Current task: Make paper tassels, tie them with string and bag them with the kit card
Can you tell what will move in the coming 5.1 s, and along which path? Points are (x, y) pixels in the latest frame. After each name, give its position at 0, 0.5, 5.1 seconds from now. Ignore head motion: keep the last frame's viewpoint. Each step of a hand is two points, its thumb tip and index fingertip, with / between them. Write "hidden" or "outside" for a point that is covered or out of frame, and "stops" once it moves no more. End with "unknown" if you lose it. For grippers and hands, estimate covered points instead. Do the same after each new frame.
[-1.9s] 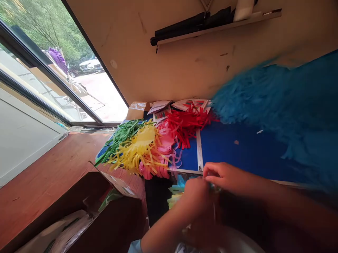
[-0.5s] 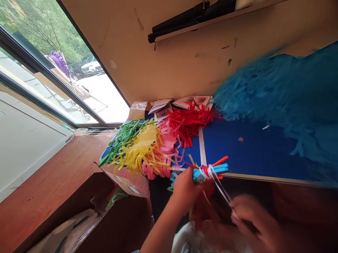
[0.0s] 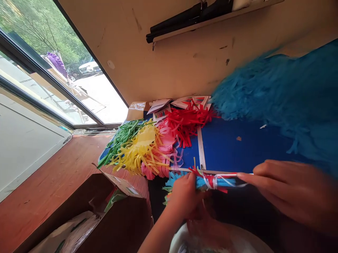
multicolored paper tassel bundle: (201, 183) (205, 184) (160, 168)
white string: (230, 183) (235, 160) (215, 160)
left hand: (204, 191)/(197, 181) (206, 192)/(202, 181) (162, 173)/(159, 172)
right hand: (259, 183)/(239, 178) (232, 138)/(256, 152) (220, 156)/(216, 146)

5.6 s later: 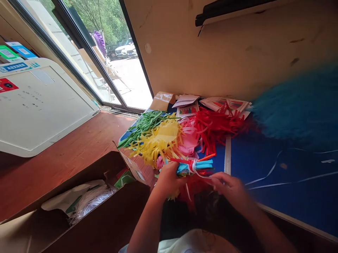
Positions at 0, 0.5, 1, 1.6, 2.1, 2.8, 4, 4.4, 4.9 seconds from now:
multicolored paper tassel bundle: (184, 169) (213, 192) (217, 185) (236, 218) (225, 191) (219, 188) (228, 216) (204, 238) (217, 221)
white string: (217, 179) (225, 194) (271, 183) (246, 190) (236, 192) (233, 193) (260, 210) (267, 234) (267, 225)
left hand: (184, 176)/(181, 174) (225, 209)/(219, 195) (219, 193)/(218, 187) (241, 229)/(233, 210) (234, 204)/(229, 193) (223, 197)/(219, 185) (230, 229)/(226, 208) outside/(205, 236) (221, 228)/(217, 215)
right hand: (212, 177)/(208, 181) (233, 190)/(238, 204) (221, 194)/(225, 207) (246, 189)/(254, 199) (252, 209)/(239, 208) (242, 207)/(242, 220) (278, 206)/(294, 225) (287, 225)/(303, 242) (293, 230)/outside

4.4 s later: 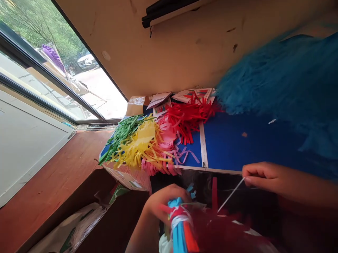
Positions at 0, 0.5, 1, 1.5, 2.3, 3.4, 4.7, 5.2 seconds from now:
multicolored paper tassel bundle: (180, 216) (201, 199) (186, 178) (186, 178) (201, 203) (205, 206) (205, 186) (208, 201)
white string: (231, 194) (224, 187) (192, 178) (200, 181) (213, 204) (218, 206) (216, 188) (222, 203)
left hand: (179, 244)/(183, 215) (204, 204)/(201, 194) (188, 181)/(186, 176) (188, 179)/(184, 174) (206, 206)/(199, 194) (206, 215)/(201, 199) (209, 191)/(202, 183) (214, 209)/(207, 195)
right hand: (240, 181)/(253, 190) (236, 183)/(245, 202) (216, 192)/(219, 204) (209, 204)/(213, 218) (205, 185)/(209, 196) (212, 187)/(215, 193) (210, 209)/(211, 221) (228, 201)/(237, 212)

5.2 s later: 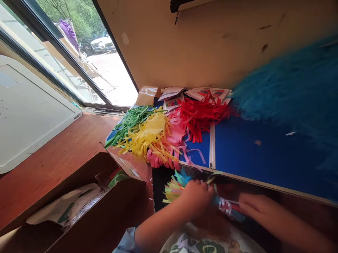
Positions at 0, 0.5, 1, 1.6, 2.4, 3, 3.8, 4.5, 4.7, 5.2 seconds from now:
multicolored paper tassel bundle: (211, 200) (215, 209) (210, 183) (214, 180) (209, 186) (211, 218) (202, 176) (201, 174) (200, 175) (204, 186)
white string: (227, 205) (226, 218) (222, 187) (226, 183) (219, 190) (220, 233) (215, 178) (209, 174) (209, 175) (214, 185)
left hand: (217, 210)/(211, 195) (217, 218)/(213, 200) (213, 191)/(208, 180) (214, 187)/(209, 177) (209, 190)/(206, 182) (218, 230)/(213, 213) (203, 179)/(200, 173) (200, 177)/(201, 172) (203, 181)/(203, 176) (213, 199)/(206, 186)
right hand: (234, 205)/(242, 216) (230, 188)/(222, 192) (217, 202)/(213, 210) (227, 198)/(223, 207) (215, 211)/(215, 222) (230, 186)/(223, 191) (208, 202)/(212, 215) (196, 197)/(199, 209) (201, 196)/(201, 207) (204, 197)/(202, 205)

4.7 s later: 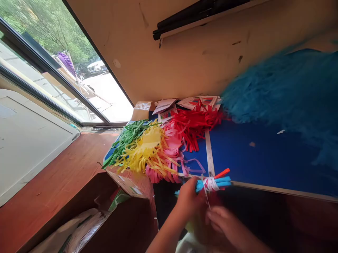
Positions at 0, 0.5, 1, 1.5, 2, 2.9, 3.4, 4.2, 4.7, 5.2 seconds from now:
multicolored paper tassel bundle: (201, 186) (206, 198) (210, 209) (205, 211) (203, 209) (195, 204) (186, 203) (204, 204) (214, 226) (208, 204)
white string: (210, 186) (216, 195) (225, 211) (216, 216) (212, 213) (204, 211) (193, 209) (208, 200) (218, 229) (214, 197)
left hand: (204, 193)/(204, 188) (217, 213)/(208, 198) (213, 221)/(208, 203) (206, 221)/(202, 205) (202, 217)/(199, 204) (190, 209)/(192, 199) (183, 211)/(185, 200) (209, 211)/(203, 204) (221, 249)/(213, 226) (219, 211)/(215, 204)
right hand: (203, 210)/(206, 223) (207, 211)/(207, 221) (233, 203)/(241, 212) (211, 191)/(214, 198) (207, 186)/(209, 197) (206, 183)/(205, 190) (199, 190)/(194, 192) (224, 204)/(218, 208) (235, 214)/(225, 207) (216, 199)/(218, 210)

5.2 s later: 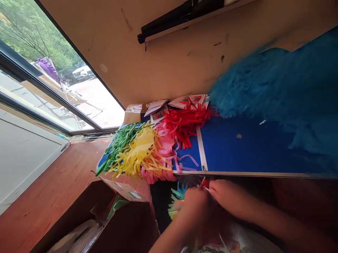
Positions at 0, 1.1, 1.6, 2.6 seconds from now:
multicolored paper tassel bundle: (203, 197) (204, 193) (205, 188) (212, 184)
white string: (208, 190) (219, 197) (210, 188) (221, 173)
left hand: (214, 202)/(210, 196) (206, 202)/(204, 188) (208, 195)/(205, 183) (216, 194)/(211, 175)
right hand: (210, 191)/(212, 201) (211, 185)/(212, 185) (215, 182)/(211, 184) (220, 178)/(220, 178)

